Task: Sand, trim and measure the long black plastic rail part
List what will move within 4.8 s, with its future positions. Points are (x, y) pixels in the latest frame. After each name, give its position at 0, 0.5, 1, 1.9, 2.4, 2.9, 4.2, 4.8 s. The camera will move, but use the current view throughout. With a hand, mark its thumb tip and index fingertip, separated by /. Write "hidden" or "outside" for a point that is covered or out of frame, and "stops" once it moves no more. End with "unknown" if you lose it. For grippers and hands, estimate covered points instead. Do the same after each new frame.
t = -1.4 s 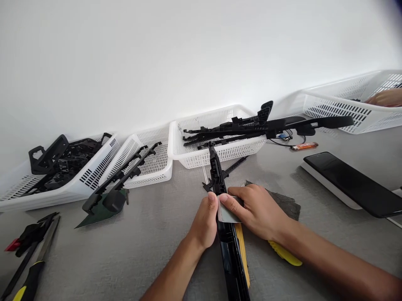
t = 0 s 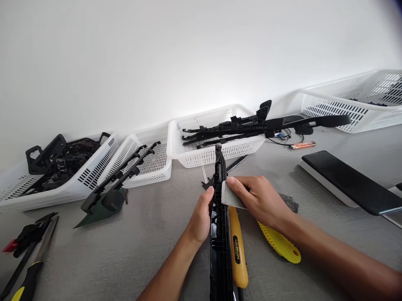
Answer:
long black plastic rail: (220, 232) (224, 236) (224, 235) (223, 237) (220, 239) (225, 242) (226, 248) (221, 253)
flat grey sanding pad: (233, 195) (231, 204) (233, 199) (232, 208) (233, 200) (232, 201) (234, 193) (233, 200)
left hand: (213, 183)/(232, 197) (220, 184)/(230, 210) (220, 184)/(227, 210) (212, 186)/(214, 203) (214, 183)/(219, 205) (221, 183)/(225, 209) (214, 183)/(227, 207) (220, 184)/(225, 213)
right hand: (224, 179)/(245, 197) (220, 186)/(244, 202) (221, 184)/(246, 199) (220, 190)/(246, 202) (220, 190)/(245, 201) (221, 185)/(243, 201) stops

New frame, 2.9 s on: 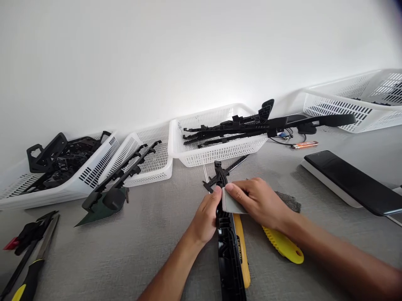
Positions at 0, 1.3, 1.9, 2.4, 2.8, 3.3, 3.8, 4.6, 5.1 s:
long black plastic rail: (227, 242) (228, 247) (223, 253) (217, 252) (215, 252) (217, 252) (217, 251) (223, 249) (222, 251)
flat grey sanding pad: (234, 201) (235, 193) (235, 199) (237, 195) (237, 201) (236, 202) (238, 193) (234, 196) (227, 215)
left hand: (223, 183)/(226, 208) (215, 182)/(228, 207) (221, 183)/(226, 212) (222, 184)/(223, 213) (223, 183)/(222, 214) (227, 183)/(228, 214) (224, 182)/(225, 214) (214, 178)/(225, 196) (214, 180)/(221, 201)
right hand: (222, 184)/(245, 200) (223, 182)/(245, 197) (225, 183)/(247, 197) (225, 182)/(249, 196) (224, 185)/(250, 197) (224, 183)/(247, 199) (224, 182)/(248, 195) (222, 186)/(244, 201) (218, 195)/(241, 208)

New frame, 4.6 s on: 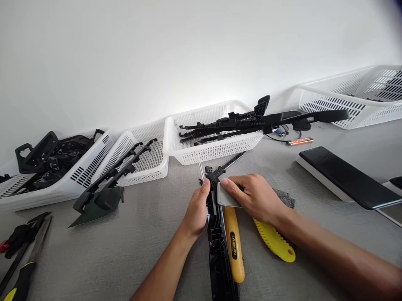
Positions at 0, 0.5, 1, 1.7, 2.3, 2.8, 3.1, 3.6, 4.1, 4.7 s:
long black plastic rail: (218, 248) (217, 250) (221, 247) (223, 247) (228, 233) (234, 235) (232, 231) (226, 229) (220, 227) (216, 225)
flat grey sanding pad: (230, 195) (223, 214) (227, 206) (221, 213) (233, 184) (233, 188) (235, 184) (232, 188) (232, 191) (231, 195)
left hand: (209, 177)/(221, 194) (209, 179)/(217, 200) (207, 176)/(217, 197) (206, 177)/(213, 199) (218, 184)/(222, 211) (237, 196)/(225, 216) (231, 192)/(226, 215) unknown
right hand: (217, 185)/(240, 199) (213, 194)/(236, 206) (212, 196)/(236, 207) (208, 195)/(232, 210) (225, 174)/(236, 173) (223, 182)/(224, 177) (224, 180)/(224, 173) (222, 179)/(225, 176) (223, 183)/(227, 183) (219, 188)/(227, 189)

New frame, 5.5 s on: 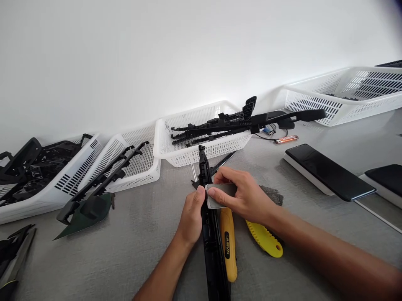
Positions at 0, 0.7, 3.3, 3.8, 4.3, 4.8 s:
long black plastic rail: (212, 229) (214, 230) (207, 223) (204, 221) (200, 220) (196, 218)
left hand: (206, 183)/(204, 209) (207, 186)/(209, 207) (200, 184)/(196, 203) unknown
right hand: (209, 189)/(221, 191) (208, 192)/(220, 192) (206, 198)/(217, 190) (206, 194)/(215, 189) (209, 195)/(228, 181) (210, 193)/(230, 181)

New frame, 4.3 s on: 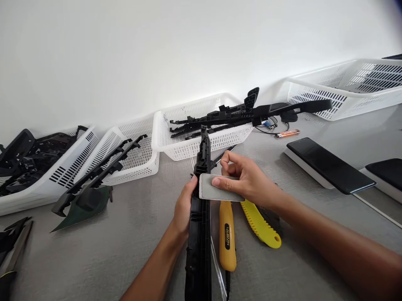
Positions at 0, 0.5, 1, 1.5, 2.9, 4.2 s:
long black plastic rail: (199, 212) (195, 210) (203, 211) (196, 208) (201, 206) (206, 196)
flat grey sanding pad: (220, 188) (221, 186) (219, 201) (220, 204) (216, 210) (220, 199)
right hand: (209, 187)/(228, 174) (210, 185)/(230, 174) (208, 203)/(222, 187) (208, 212)/(215, 197) (204, 214)/(210, 200) (204, 199)/(217, 199)

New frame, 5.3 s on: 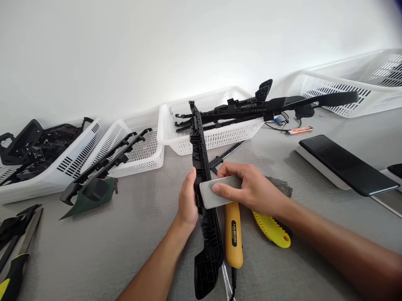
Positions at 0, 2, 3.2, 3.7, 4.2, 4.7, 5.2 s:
long black plastic rail: (205, 189) (201, 186) (199, 185) (208, 181) (202, 180) (210, 168) (203, 168)
flat grey sanding pad: (221, 191) (215, 200) (215, 210) (222, 185) (221, 188) (230, 167) (228, 183)
left hand: (193, 167)/(200, 173) (186, 167)/(197, 172) (191, 163)/(198, 184) (197, 167)/(199, 185) (193, 164)/(202, 175) (207, 167)/(221, 183) (197, 165)/(216, 161)
right hand: (210, 186)/(224, 185) (206, 194)/(219, 194) (206, 202)/(220, 200) (209, 183)/(223, 186) (213, 182)/(225, 184) (225, 155)/(234, 164) (216, 179)/(230, 181)

